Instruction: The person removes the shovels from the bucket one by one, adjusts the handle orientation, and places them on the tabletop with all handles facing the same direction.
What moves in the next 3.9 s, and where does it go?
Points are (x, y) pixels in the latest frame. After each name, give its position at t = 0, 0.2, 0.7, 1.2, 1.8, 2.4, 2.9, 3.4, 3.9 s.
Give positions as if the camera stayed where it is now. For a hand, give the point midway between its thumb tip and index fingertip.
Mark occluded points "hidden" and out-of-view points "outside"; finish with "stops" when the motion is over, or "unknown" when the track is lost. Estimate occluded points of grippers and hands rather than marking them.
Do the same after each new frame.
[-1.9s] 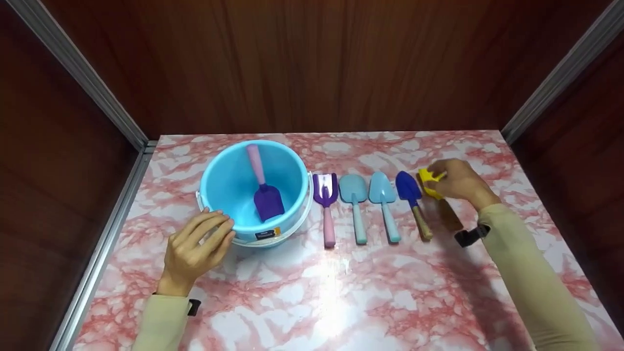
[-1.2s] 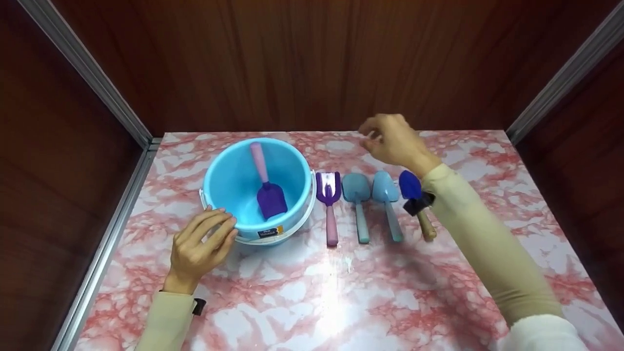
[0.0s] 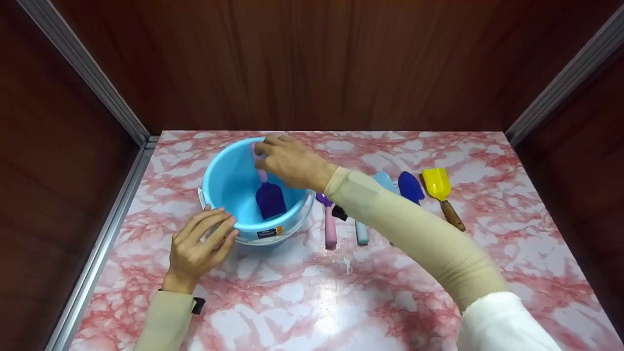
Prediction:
purple shovel with pink handle: (265, 183) (265, 185) (263, 188) (271, 185) (273, 183) (274, 171) (273, 165) (280, 155) (299, 148)
right hand: (270, 168) (266, 174) (260, 183) (271, 175) (276, 168) (274, 158) (283, 155) (296, 143) (317, 141)

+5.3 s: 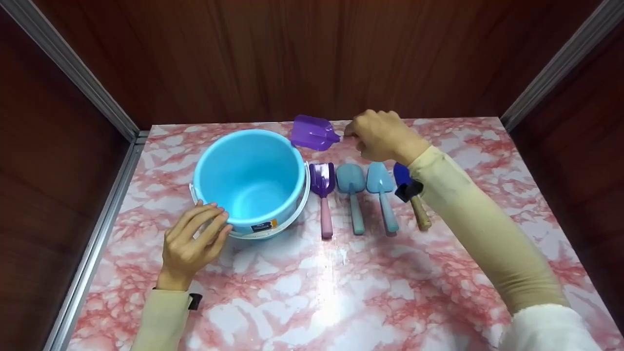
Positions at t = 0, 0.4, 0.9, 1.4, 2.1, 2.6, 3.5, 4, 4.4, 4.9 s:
purple shovel with pink handle: (339, 137) (353, 143) (373, 148) (393, 152) (426, 161) (439, 170) (459, 180) (468, 185) stops
right hand: (358, 141) (373, 149) (386, 155) (404, 158) (435, 168) (447, 177) (467, 186) (474, 191) stops

